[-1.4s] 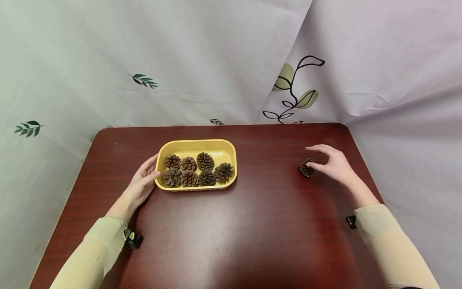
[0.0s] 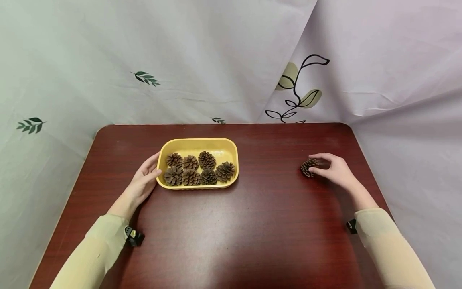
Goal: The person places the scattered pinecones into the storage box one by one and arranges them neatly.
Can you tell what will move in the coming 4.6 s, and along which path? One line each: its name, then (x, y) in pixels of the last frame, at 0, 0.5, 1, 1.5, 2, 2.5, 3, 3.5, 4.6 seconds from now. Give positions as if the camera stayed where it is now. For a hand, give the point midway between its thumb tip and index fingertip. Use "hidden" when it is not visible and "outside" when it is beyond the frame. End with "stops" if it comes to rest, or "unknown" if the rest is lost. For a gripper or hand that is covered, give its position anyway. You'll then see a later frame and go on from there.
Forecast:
brown pinecone: (310, 168) (300, 164) (279, 158) (258, 151) (244, 148) (231, 146) (223, 151) (223, 153) (223, 156)
right hand: (309, 163) (298, 160) (277, 154) (254, 148) (239, 144) (225, 143) (217, 149) (215, 152) (215, 157)

